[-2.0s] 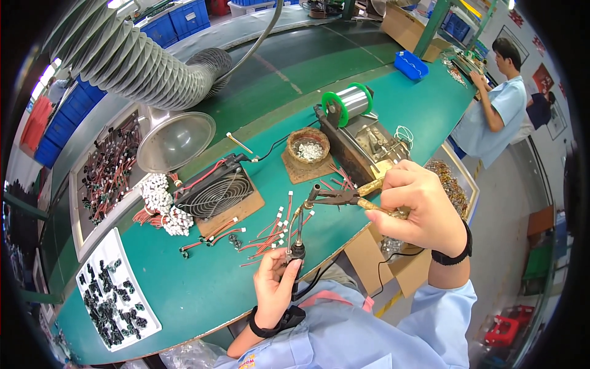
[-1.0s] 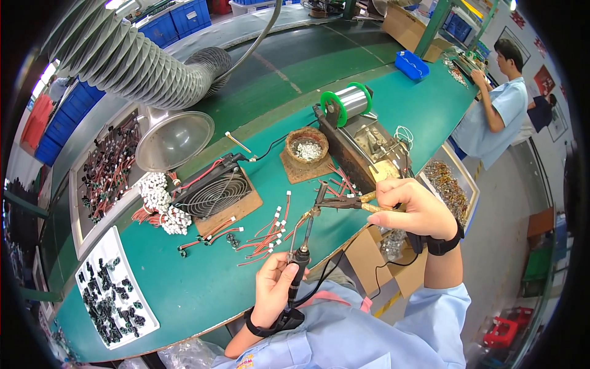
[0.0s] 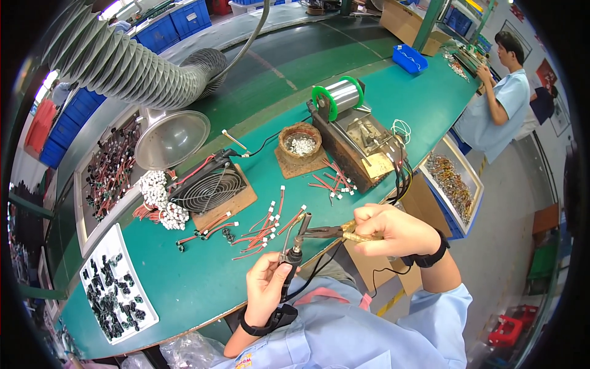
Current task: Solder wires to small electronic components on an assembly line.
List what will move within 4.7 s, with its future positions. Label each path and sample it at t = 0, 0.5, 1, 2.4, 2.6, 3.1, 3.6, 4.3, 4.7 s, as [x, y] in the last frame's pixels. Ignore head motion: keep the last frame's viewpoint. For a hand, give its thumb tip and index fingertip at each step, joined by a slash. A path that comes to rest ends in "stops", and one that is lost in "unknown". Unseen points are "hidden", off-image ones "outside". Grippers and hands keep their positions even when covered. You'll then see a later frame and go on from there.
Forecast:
black soldering iron: [292, 260] [290, 256] [287, 264] [291, 267] [295, 264] [293, 270] [304, 269] [310, 268] [305, 265]
yellow-handled pliers: [342, 232] [333, 229] [326, 241] [337, 244] [340, 241] [338, 245] [344, 246] stops
metal soldering tip sleeve: [303, 227] [293, 227] [291, 232] [300, 235] [304, 233] [304, 236] [311, 237] [317, 234] [314, 233]
left hand: [287, 264]/[290, 257] [281, 259]/[288, 255] [277, 267]/[288, 261] [296, 265]/[286, 260] [286, 266]/[291, 262] [301, 266]/[291, 258] [296, 273]/[305, 270] [307, 275]/[308, 267] [310, 275]/[301, 264]
right hand: [358, 250]/[378, 238] [347, 252]/[366, 242] [342, 258]/[357, 248] [353, 266]/[370, 256] [355, 260]/[370, 250] [357, 265]/[372, 254] [360, 261]/[369, 253] stops

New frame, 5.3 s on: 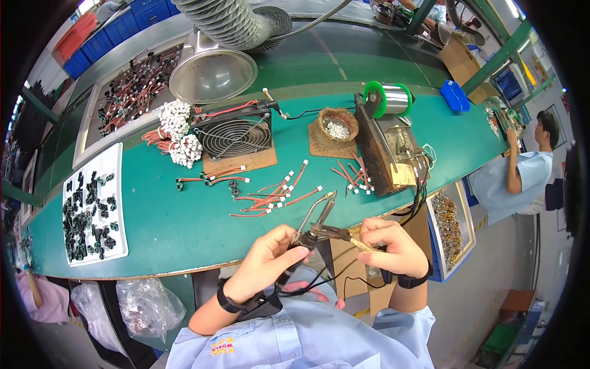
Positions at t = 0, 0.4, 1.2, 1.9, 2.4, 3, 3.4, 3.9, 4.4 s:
black soldering iron: [303, 244] [303, 243] [299, 251] [295, 245] [299, 251] [299, 257] [296, 248] [290, 243] [287, 241]
yellow-handled pliers: [348, 235] [347, 235] [344, 240] [339, 238] [343, 242] [345, 245] [341, 240] [337, 237] [335, 236]
metal soldering tip sleeve: [324, 214] [322, 213] [314, 222] [309, 220] [314, 224] [317, 229] [311, 223] [305, 218] [304, 217]
left hand: [309, 255]/[301, 243] [309, 253]/[301, 241] [302, 262]/[296, 252] [299, 257]/[290, 246] [302, 258]/[295, 248] [300, 267]/[300, 260] [300, 256]/[295, 247] [300, 249]/[291, 241] [302, 247]/[291, 235]
right hand: [359, 261]/[370, 253] [358, 259]/[368, 253] [356, 261]/[366, 255] [349, 261]/[361, 254] [351, 263]/[365, 257] [356, 266]/[369, 258] [351, 260]/[366, 254] [348, 259]/[362, 254] [345, 259]/[361, 256]

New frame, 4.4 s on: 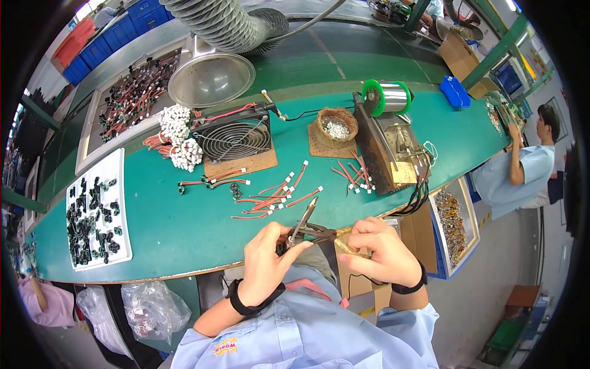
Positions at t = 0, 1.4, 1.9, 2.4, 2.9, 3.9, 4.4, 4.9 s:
black soldering iron: [289, 243] [291, 243] [289, 242] [289, 241] [291, 236] [298, 238] [284, 230] [281, 224]
yellow-handled pliers: [336, 236] [360, 221] [356, 221] [353, 219] [356, 226] [357, 216] [374, 207] [424, 159]
metal soldering tip sleeve: [305, 218] [301, 219] [300, 220] [299, 218] [303, 213] [307, 211] [279, 200] [267, 194]
left hand: [304, 248]/[293, 236] [303, 250]/[283, 244] [303, 240]/[283, 238] [304, 241]/[285, 237] [299, 237]/[284, 231] [305, 248]/[294, 236] [294, 241]/[288, 227] [282, 241]/[279, 221]
right hand: [347, 260]/[363, 256] [368, 246]/[380, 243] [365, 247]/[378, 242] [362, 245]/[376, 241] [358, 247]/[372, 248] [362, 239]/[376, 239] [376, 228]/[382, 232] [423, 165]/[428, 170]

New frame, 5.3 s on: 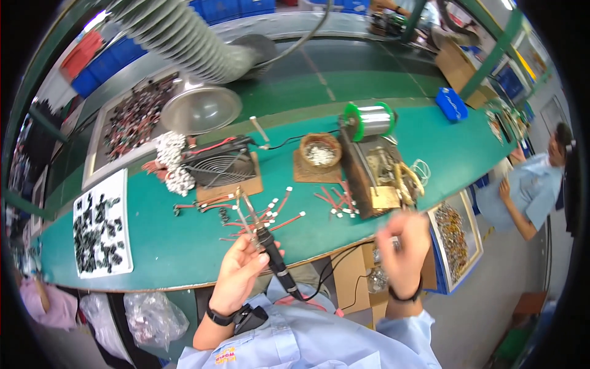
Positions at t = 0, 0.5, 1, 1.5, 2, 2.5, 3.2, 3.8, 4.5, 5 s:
black soldering iron: [266, 242] [299, 263] [347, 214] [354, 195] [349, 187] [302, 226] [275, 221] [295, 215] [303, 218] [328, 209]
metal soldering tip sleeve: [251, 210] [278, 229] [333, 177] [338, 143] [337, 136] [290, 185] [270, 169] [277, 166] [277, 168] [295, 166]
large bundle of red wires with white connectors: [168, 152] [168, 152] [168, 152] [164, 155] [171, 151] [188, 223] [248, 228] [263, 224] [275, 225] [272, 241]
white rubber band: hidden hidden [98, 204] [152, 161] [162, 194] [181, 240] [241, 252] [259, 236] [277, 241] [297, 237]
left hand: [265, 255]/[264, 235] [287, 275]/[295, 256] outside [148, 176]/[147, 164] [158, 164]/[154, 157] [194, 245]/[204, 236] [257, 253]/[270, 251] [265, 240]/[275, 236] [276, 243]/[271, 226] [270, 260]/[272, 233]
right hand: [380, 236]/[388, 235] [305, 293]/[312, 269] [342, 220]/[354, 200] [354, 227]/[368, 218] [350, 225]/[364, 211] [285, 249]/[294, 243] [263, 247]/[258, 240] [274, 245]/[290, 223] [283, 253]/[300, 225] [311, 230]/[327, 202]

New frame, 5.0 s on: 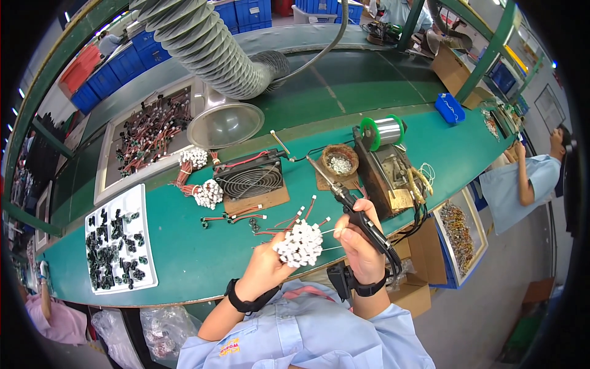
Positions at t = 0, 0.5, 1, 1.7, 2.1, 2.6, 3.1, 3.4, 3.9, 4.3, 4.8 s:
black soldering iron: [356, 212] [369, 203] [368, 221] [338, 254] [418, 236] [472, 219] [443, 171] [456, 188] [463, 226] [455, 234] [444, 236]
metal soldering tip sleeve: [324, 176] [348, 163] [356, 171] [322, 201] [433, 189] [490, 190] [451, 150] [462, 161] [469, 192] [462, 196] [449, 195]
large bundle of red wires with white connectors: [299, 246] [293, 243] [298, 210] [225, 214] [212, 252] [202, 266] [227, 267] [258, 253] [278, 217] [279, 218] [287, 219]
white rubber band: [330, 239] [335, 237] [320, 234] [306, 266] [400, 234] [419, 194] [428, 171] stops
left hand: [301, 264]/[301, 239] [307, 268]/[317, 250] [295, 229]/[315, 228] [215, 223]/[221, 229] [225, 257]/[224, 260] [226, 268]/[223, 269] [243, 270]/[246, 256] [258, 256]/[256, 243] [280, 229]/[267, 212] [289, 236]/[266, 213] [313, 248]/[292, 205]
right hand: [343, 232]/[354, 207] [362, 231]/[376, 209] [351, 245]/[373, 226] [325, 268]/[344, 254] [395, 241]/[413, 239] [457, 216]/[466, 218] [439, 170]/[444, 167] [446, 185]/[449, 183] [453, 224]/[457, 224] [446, 236]/[451, 236] [428, 244]/[438, 244]

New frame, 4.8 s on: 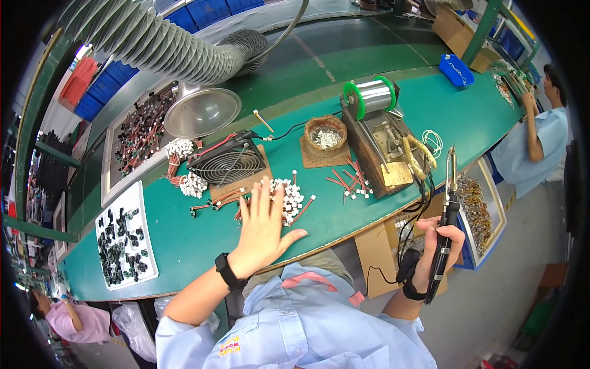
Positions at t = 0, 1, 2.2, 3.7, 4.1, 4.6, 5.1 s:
black soldering iron: [448, 221] [427, 234] [355, 203] hidden hidden hidden hidden
metal soldering tip sleeve: [454, 170] [426, 183] [359, 161] hidden hidden hidden hidden
large bundle of red wires with white connectors: [278, 202] [277, 199] [291, 193] stops
left hand: [301, 233]/[274, 188] [311, 248]/[290, 199] [112, 272]/[109, 276] [112, 242]/[106, 245] [112, 242]/[105, 243] [112, 241]/[103, 240] [105, 243]/[98, 244]
right hand: [429, 230]/[441, 231] [410, 250]/[428, 233] [348, 208]/[353, 196] [320, 198]/[326, 188] [303, 196]/[307, 186] [309, 197]/[313, 188] [329, 207]/[334, 198]

